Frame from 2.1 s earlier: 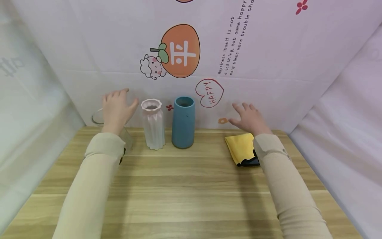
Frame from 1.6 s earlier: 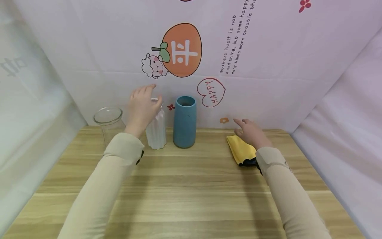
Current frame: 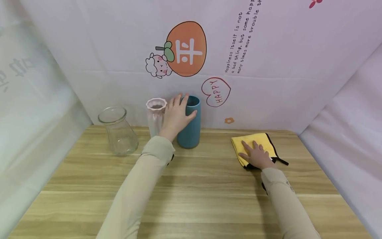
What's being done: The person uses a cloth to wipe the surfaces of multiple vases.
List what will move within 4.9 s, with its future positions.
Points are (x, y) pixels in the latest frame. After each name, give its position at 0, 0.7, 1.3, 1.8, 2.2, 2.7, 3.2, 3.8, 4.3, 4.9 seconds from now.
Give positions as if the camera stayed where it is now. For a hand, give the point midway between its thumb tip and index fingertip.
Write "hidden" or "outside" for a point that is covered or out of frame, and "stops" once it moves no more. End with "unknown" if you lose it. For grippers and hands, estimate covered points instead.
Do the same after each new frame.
blue ceramic vase: (189, 123) (189, 123) (189, 123) (191, 123) (191, 123) (191, 126) (191, 128) (193, 130) (194, 132) (195, 135)
yellow cloth with black trim: (254, 150) (254, 150) (254, 150) (254, 150) (255, 150) (253, 150) (250, 148) (232, 133) (220, 127) (213, 132)
left hand: (196, 103) (198, 104) (199, 103) (199, 104) (199, 104) (199, 107) (200, 108) (202, 111) (203, 113) (206, 117)
right hand: (244, 147) (244, 148) (243, 148) (242, 149) (242, 150) (242, 151) (242, 143) (231, 126) (221, 119) (214, 124)

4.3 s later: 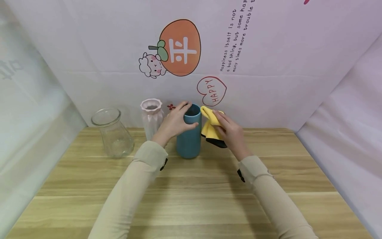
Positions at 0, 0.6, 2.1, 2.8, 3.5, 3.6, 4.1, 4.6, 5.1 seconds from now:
yellow cloth with black trim: (214, 127) (207, 133) (206, 143) (213, 150) (211, 139) (210, 137) (207, 133) (210, 144) (215, 148)
right hand: (217, 119) (210, 124) (209, 135) (211, 144) (213, 132) (213, 129) (209, 125) (211, 138) (214, 141)

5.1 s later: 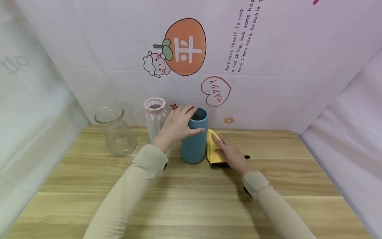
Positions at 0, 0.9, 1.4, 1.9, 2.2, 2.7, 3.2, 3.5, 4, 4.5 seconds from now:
yellow cloth with black trim: (218, 149) (212, 137) (216, 151) (213, 137) (211, 130) (208, 137) (214, 150) (211, 141) (211, 133) (215, 150)
right hand: (217, 142) (212, 131) (213, 145) (214, 131) (211, 124) (209, 132) (212, 145) (211, 135) (211, 127) (212, 144)

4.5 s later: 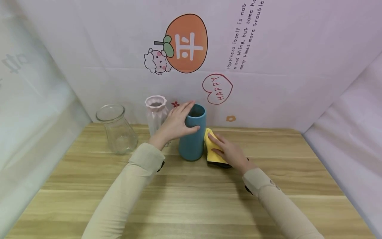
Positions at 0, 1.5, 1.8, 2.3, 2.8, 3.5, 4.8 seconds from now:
yellow cloth with black trim: (217, 149) (209, 131) (210, 135) (215, 148) (218, 149) (213, 131) (217, 144)
right hand: (214, 143) (211, 122) (210, 128) (213, 144) (216, 142) (213, 125) (217, 138)

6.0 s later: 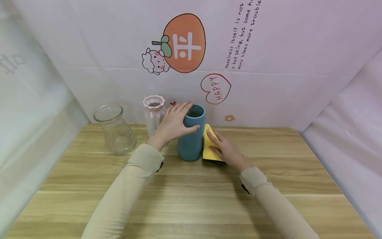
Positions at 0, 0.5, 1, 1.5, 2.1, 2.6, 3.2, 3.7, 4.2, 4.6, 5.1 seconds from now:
yellow cloth with black trim: (213, 145) (219, 152) (214, 136) (212, 138) (217, 152) (214, 139) (210, 130) (211, 142) (218, 150) (217, 147) (212, 129)
right hand: (211, 140) (214, 147) (214, 130) (212, 132) (212, 147) (214, 131) (212, 122) (212, 135) (213, 146) (215, 139) (213, 122)

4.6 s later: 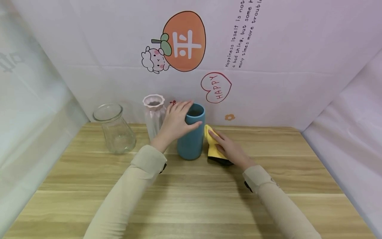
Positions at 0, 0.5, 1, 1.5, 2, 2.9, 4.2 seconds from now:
yellow cloth with black trim: (217, 146) (212, 128) (209, 135) (214, 148) (215, 149) (210, 129) (215, 143)
right hand: (215, 138) (214, 121) (211, 130) (212, 144) (214, 144) (212, 123) (215, 137)

